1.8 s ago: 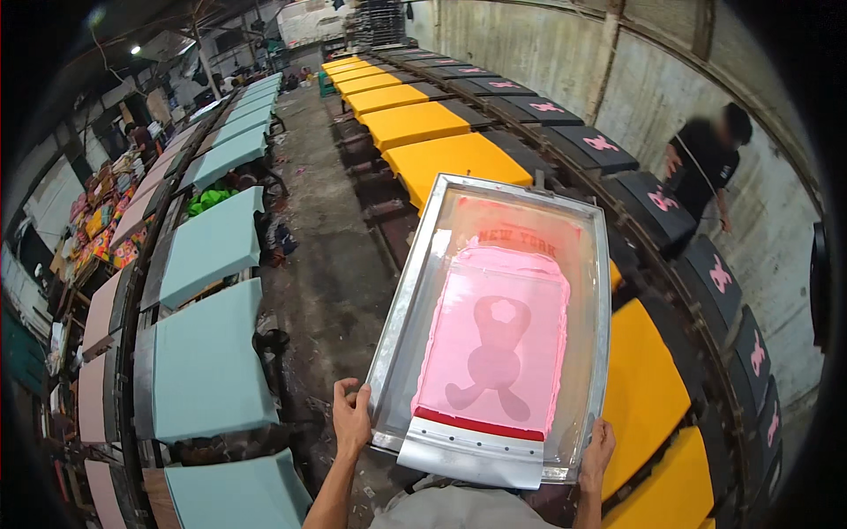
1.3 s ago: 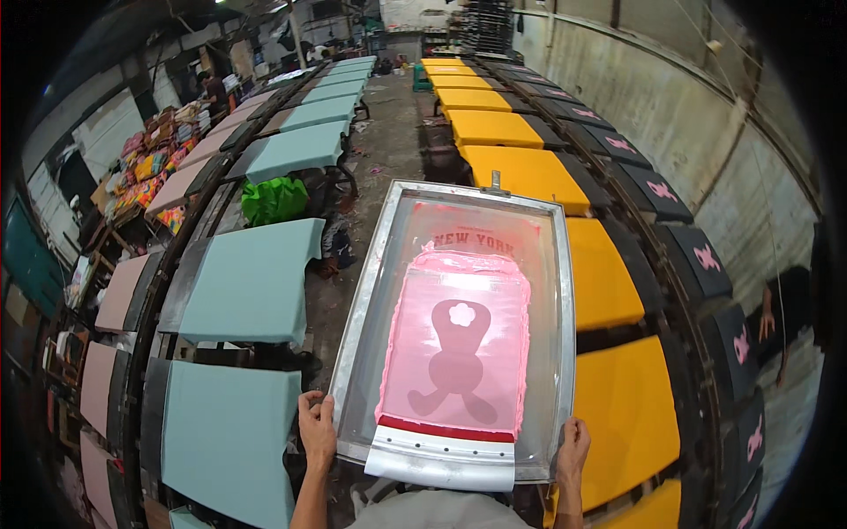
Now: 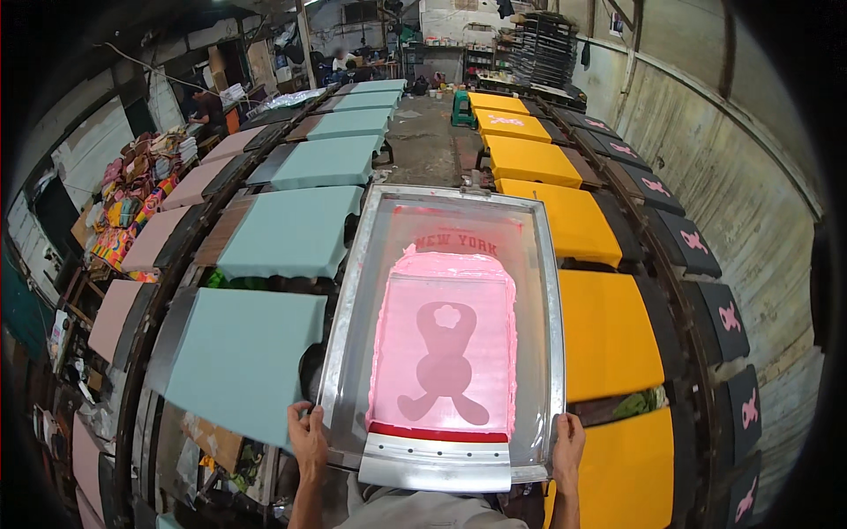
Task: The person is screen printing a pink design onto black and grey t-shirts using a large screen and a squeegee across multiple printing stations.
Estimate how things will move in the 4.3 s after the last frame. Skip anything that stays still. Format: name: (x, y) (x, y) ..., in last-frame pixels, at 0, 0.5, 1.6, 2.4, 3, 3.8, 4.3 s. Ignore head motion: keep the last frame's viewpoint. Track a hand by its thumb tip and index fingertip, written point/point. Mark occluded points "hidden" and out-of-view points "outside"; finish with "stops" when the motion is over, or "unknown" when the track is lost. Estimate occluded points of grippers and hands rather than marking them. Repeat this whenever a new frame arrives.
aluminium printing screen with pink bunny stencil: (446, 328) (463, 210) (443, 122) (432, 95) (396, 90) (378, 95) (384, 93)
metal squeegee with red blade: (437, 458) (451, 308) (449, 162) (445, 120) (422, 104) stops
left hand: (318, 406)/(311, 404) (364, 264)/(357, 268) (390, 150)/(384, 155) (400, 110)/(398, 116) (386, 107)/(384, 110) (419, 106)/(424, 109) (424, 104)/(431, 106)
right hand: (562, 414)/(558, 416) (558, 295)/(556, 303) (507, 155)/(507, 162) (483, 116)/(483, 121) (438, 94)/(439, 99) (396, 95)/(394, 101) (398, 95)/(394, 98)

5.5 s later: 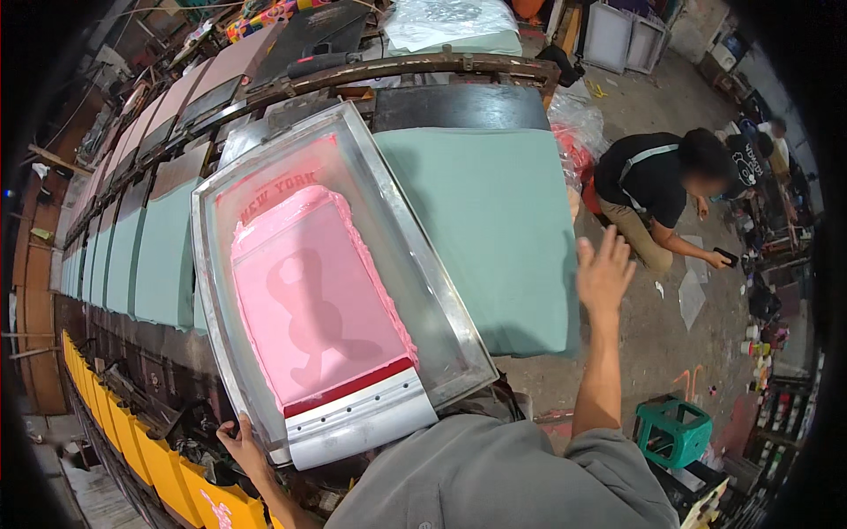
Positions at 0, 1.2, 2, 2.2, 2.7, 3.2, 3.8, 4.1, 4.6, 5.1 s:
aluminium printing screen with pink bunny stencil: (322, 278) (447, 221) (464, 214) stops
metal squeegee with red blade: (360, 414) (455, 369) (464, 357) (464, 358) (471, 356) (473, 344) (479, 261) (470, 175) (465, 139) (465, 157)
left hand: (238, 415)/(231, 424) (313, 334)/(300, 349) (332, 315)/(318, 321) (335, 315)/(322, 319) (387, 372)/(388, 338) (400, 355)/(411, 332) (398, 274)/(411, 254) (405, 190)/(414, 174) (396, 153)/(409, 138) (397, 169)/(406, 158)
right hand: (565, 248)/(589, 226) (600, 302)/(591, 309) (597, 294)/(594, 304) (595, 296)/(594, 306) (546, 382)/(541, 343) (545, 354)/(531, 327) (552, 268)/(539, 248) (525, 185)/(517, 167) (522, 147)/(515, 136) (530, 159)/(519, 151)

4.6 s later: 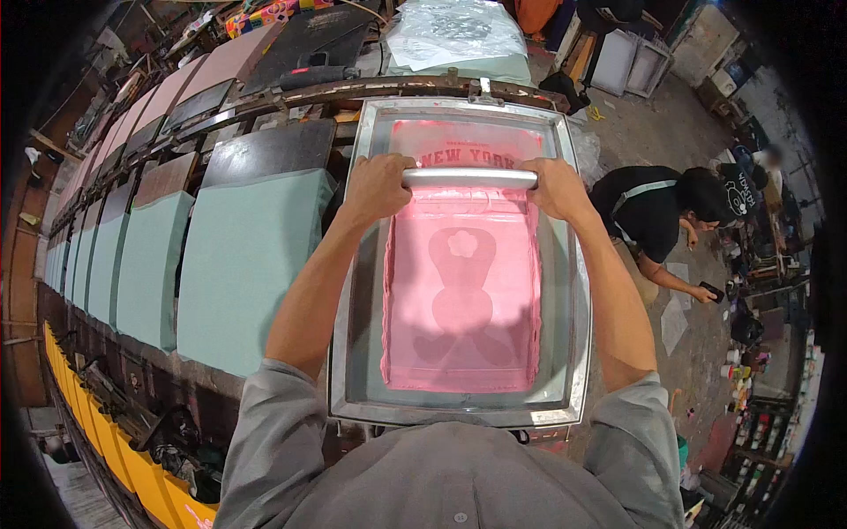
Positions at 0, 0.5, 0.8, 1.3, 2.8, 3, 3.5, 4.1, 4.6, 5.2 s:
metal squeegee with red blade: (468, 179) (467, 200) (467, 248) (469, 358) (468, 316) (467, 362) (465, 388) (467, 196) (469, 265) (464, 370)
left hand: (395, 189)/(410, 172) (395, 206)/(405, 194) (395, 252)/(404, 240) (391, 363)/(404, 346) (393, 316)/(404, 300) (389, 365)/(402, 348) (392, 395)/(403, 376) (396, 205)/(409, 188) (394, 265)/(405, 253) (387, 376)/(398, 356)
right hand: (526, 190)/(520, 178) (534, 204)/(523, 193) (540, 253)/(527, 240) (542, 359)/(526, 341) (542, 312)/(528, 296) (537, 366)/(526, 345) (538, 394)/(526, 373) (532, 208)/(523, 196) (541, 267)/(527, 253) (538, 375)/(525, 354)

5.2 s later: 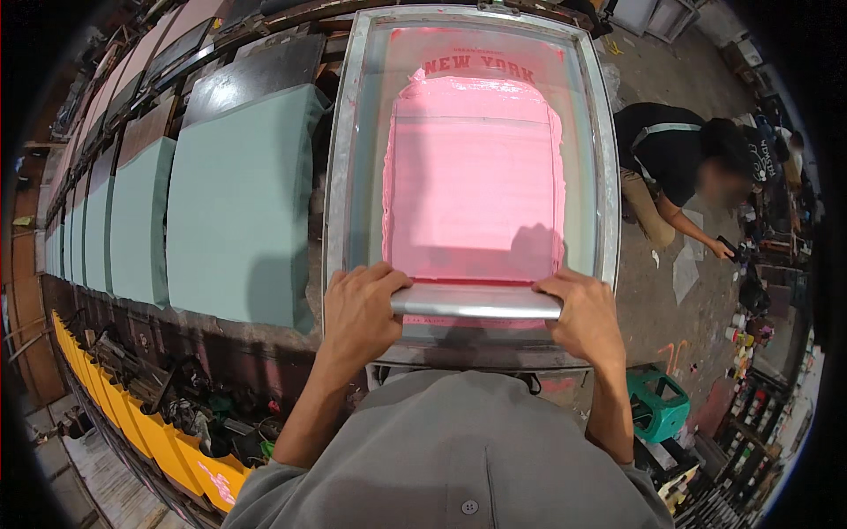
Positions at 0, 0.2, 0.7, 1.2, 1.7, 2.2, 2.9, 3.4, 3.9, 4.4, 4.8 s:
aluminium printing screen with pink bunny stencil: (472, 181) (472, 181) (472, 181) (474, 179) (471, 179) (472, 181) (264, 228) (218, 286) (226, 295) (289, 376) (304, 420)
metal squeegee with red blade: (475, 302) (472, 328) (469, 334) (468, 341) (466, 343) (467, 340) (309, 388) (300, 414) (324, 417) (433, 440) (451, 429)
left hand: (388, 310)/(401, 287) (388, 339)/(403, 318) (391, 359)/(410, 327) (325, 291)/(323, 279) (320, 289)/(325, 280) (319, 287)/(326, 279) (199, 387)/(206, 377) (214, 437)/(221, 428) (234, 452)/(240, 440) (354, 518)/(354, 504) (412, 526)/(403, 515)
right hand: (558, 313)/(544, 288) (552, 345)/(540, 316) (548, 357)/(536, 329) (612, 298)/(609, 289) (613, 295)/(606, 289) (614, 295)/(606, 288) (424, 303)/(426, 282) (345, 312)/(351, 287) (372, 306)/(376, 278) (446, 318)/(434, 295) (400, 309)/(387, 294)

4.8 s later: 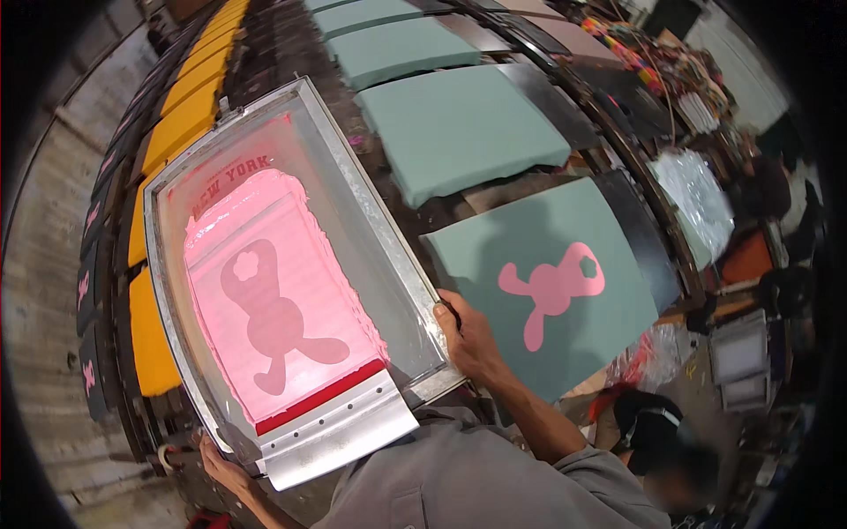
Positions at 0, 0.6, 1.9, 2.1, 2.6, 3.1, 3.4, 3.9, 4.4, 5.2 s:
aluminium printing screen with pink bunny stencil: (278, 275) (284, 254) (349, 175) (373, 176) (307, 245) (164, 364) (125, 416) (92, 400) (77, 332) (101, 263)
metal squeegee with red blade: (335, 423) (349, 415) (413, 286) (439, 270) (382, 362) (257, 444) (200, 468) (141, 450) (103, 395) (92, 322)
left hand: (203, 442)/(206, 427) (211, 459)/(213, 446) (278, 313)/(276, 309) (306, 290)/(299, 288) (256, 395)/(249, 392) (195, 499)/(192, 491) (170, 524)/(169, 519) (123, 491)/(124, 488) (76, 406)/(78, 401) (76, 286)/(81, 281)
right hand: (441, 307)/(440, 293) (433, 267)/(428, 262) (492, 198)/(486, 197) (519, 191)/(511, 193) (483, 240)/(478, 240) (275, 305)/(279, 301) (183, 353)/(191, 349) (126, 364)/(136, 359) (108, 335)/(120, 334) (113, 332)/(122, 332)

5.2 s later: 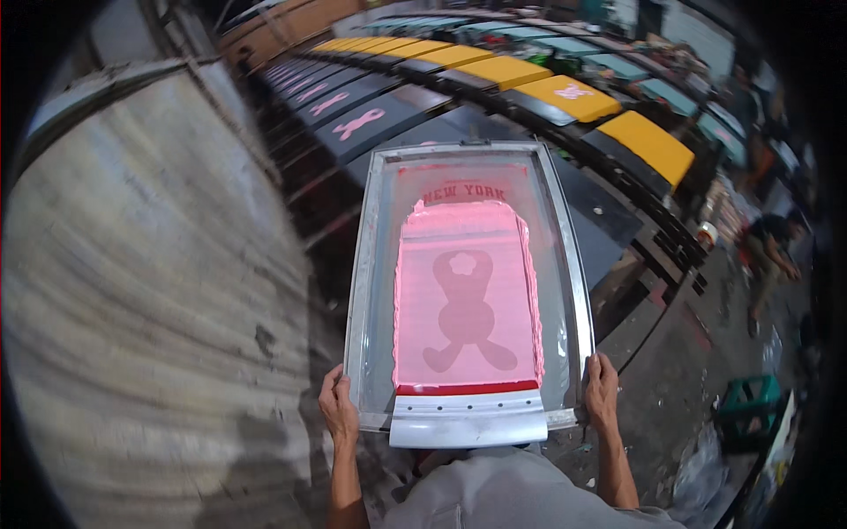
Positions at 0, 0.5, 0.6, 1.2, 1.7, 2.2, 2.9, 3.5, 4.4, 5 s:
aluminium printing screen with pink bunny stencil: (466, 283) (535, 284) (542, 282) (543, 263) stops
metal squeegee with red blade: (468, 417) (468, 376) (471, 365) (465, 334) (466, 339) (468, 326) (489, 307) (563, 242) (498, 300) (476, 318)
left hand: (344, 381)/(343, 370) (406, 288)/(408, 279) (415, 277)/(418, 272) (429, 250)/(432, 245) (431, 257)/(433, 250) (427, 306)/(452, 298) (451, 275)/(468, 272) (529, 218)/(537, 216) (462, 271)/(475, 268) (438, 289)/(456, 285)
right hand: (593, 359)/(587, 357) (582, 408)/(581, 406) (578, 407)/(579, 404) (565, 390)/(564, 389) (561, 388)/(569, 390) (490, 381)/(499, 351) (520, 352)/(526, 334) (594, 279)/(593, 268) (528, 346)/(533, 326) (506, 367)/(510, 344)

